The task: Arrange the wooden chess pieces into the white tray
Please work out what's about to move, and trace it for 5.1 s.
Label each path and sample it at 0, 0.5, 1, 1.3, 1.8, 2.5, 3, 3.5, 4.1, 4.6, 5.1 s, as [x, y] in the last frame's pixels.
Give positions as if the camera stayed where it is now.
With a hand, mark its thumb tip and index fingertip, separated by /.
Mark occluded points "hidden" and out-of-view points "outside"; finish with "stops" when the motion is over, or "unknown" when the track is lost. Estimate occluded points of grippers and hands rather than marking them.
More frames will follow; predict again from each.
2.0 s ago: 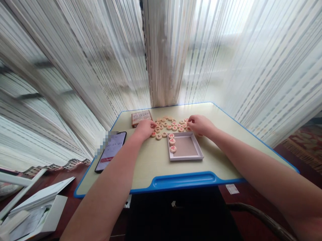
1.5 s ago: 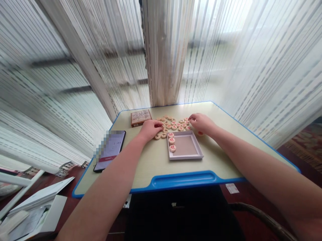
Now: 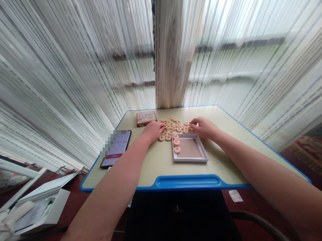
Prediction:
left hand: [165, 127]/[166, 127] [155, 135]/[162, 131] [157, 133]/[161, 131] [160, 132]/[162, 129] [171, 127]/[171, 123] [168, 123]/[168, 121] [171, 124]/[170, 124] [172, 124]/[170, 125] [172, 125]/[170, 125] [172, 125]/[170, 125] [169, 123]/[169, 124]
right hand: [191, 125]/[190, 126] [187, 135]/[184, 136] [185, 135]/[182, 136] [187, 128]/[182, 129] [182, 128]/[178, 129] [173, 121]/[173, 120] [177, 122]/[176, 123] [175, 122]/[173, 122] [178, 121]/[175, 121] [174, 123]/[173, 122] [179, 120]/[177, 120]

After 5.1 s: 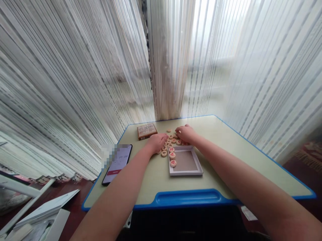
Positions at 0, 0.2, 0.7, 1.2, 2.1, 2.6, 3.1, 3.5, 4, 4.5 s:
left hand: [168, 135]/[168, 136] [168, 135]/[168, 136] [168, 135]/[168, 136] [166, 134]/[166, 135] [167, 134]/[168, 135] [164, 132]/[161, 142] [160, 131]/[163, 136] [165, 136]/[162, 145] [167, 137]/[162, 145] [168, 138]/[162, 147]
right hand: [178, 132]/[176, 132] [178, 131]/[175, 129] [181, 131]/[175, 131] [177, 133]/[175, 133] [182, 129]/[178, 128] [185, 131]/[181, 132] [182, 145]/[181, 144] [186, 148]/[184, 148] [194, 139]/[194, 138] [197, 150]/[198, 136]

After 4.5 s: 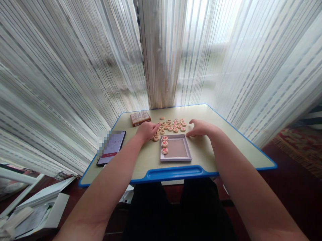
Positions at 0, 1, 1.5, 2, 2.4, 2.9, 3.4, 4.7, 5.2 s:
left hand: [160, 124]/[155, 133] [161, 127]/[156, 133] [156, 128]/[159, 128] [149, 128]/[155, 125] [148, 127]/[155, 124] [154, 128]/[158, 126] [155, 123]/[156, 126] [153, 129]/[154, 123] [169, 131]/[169, 129]
right hand: [187, 134]/[190, 123] [178, 125]/[179, 123] [182, 123]/[179, 121] [185, 123]/[180, 122] [192, 123]/[187, 121] [189, 125]/[188, 125] [184, 131]/[184, 128] [172, 132]/[170, 129] [171, 130]/[169, 127]

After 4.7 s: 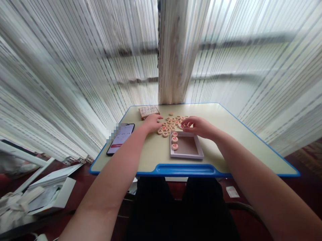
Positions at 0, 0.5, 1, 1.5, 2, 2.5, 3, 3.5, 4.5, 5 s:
round wooden chess piece: [182, 125] [181, 124] [179, 121] [180, 119] [181, 121] [180, 120] [178, 141] [175, 144] stops
left hand: [162, 125]/[164, 118] [181, 127]/[180, 125] [179, 121]/[178, 120] [180, 120]/[178, 120] [182, 120]/[182, 122] [180, 118]/[181, 121] [174, 118]/[174, 123] [175, 119]/[174, 123] [175, 121]/[175, 126] [175, 122]/[174, 126]
right hand: [183, 129]/[181, 126] [182, 127]/[180, 123] [183, 123]/[179, 116] [181, 120]/[181, 120] [186, 118]/[183, 116] [180, 124]/[180, 118] [180, 144]/[179, 141] [177, 147]/[178, 144] stops

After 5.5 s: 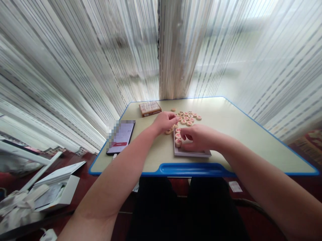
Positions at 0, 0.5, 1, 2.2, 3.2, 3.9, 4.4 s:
white square tray: [191, 143] [191, 143] [191, 143] [191, 143] [191, 143] [191, 143] [188, 137]
round wooden chess piece: hidden hidden [181, 126] [184, 121] [180, 146] stops
left hand: [179, 118]/[177, 122] [177, 123]/[180, 124] [176, 124]/[180, 126] [179, 119]/[180, 122] [177, 121]/[177, 124] [174, 120]/[173, 124] [167, 113]/[168, 117]
right hand: [184, 144]/[186, 141] [185, 136]/[186, 136] [183, 131]/[186, 131] [184, 123]/[184, 119] [179, 152]/[180, 146] [190, 135]/[187, 132] [194, 127]/[189, 128]

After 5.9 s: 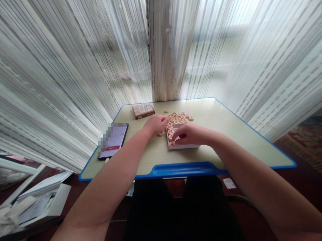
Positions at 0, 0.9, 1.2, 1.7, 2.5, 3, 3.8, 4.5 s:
left hand: [171, 117]/[166, 126] [171, 120]/[165, 128] [166, 121]/[164, 125] [172, 127]/[167, 129] [160, 121]/[166, 117] [159, 121]/[166, 119] [156, 122]/[161, 120] [165, 119]/[162, 123]
right hand: [176, 142]/[172, 142] [178, 143]/[178, 143] [182, 127]/[181, 127] [189, 126]/[185, 127] [183, 121]/[181, 122] [187, 120]/[182, 120] [177, 119]/[175, 122] [177, 122]/[177, 124]

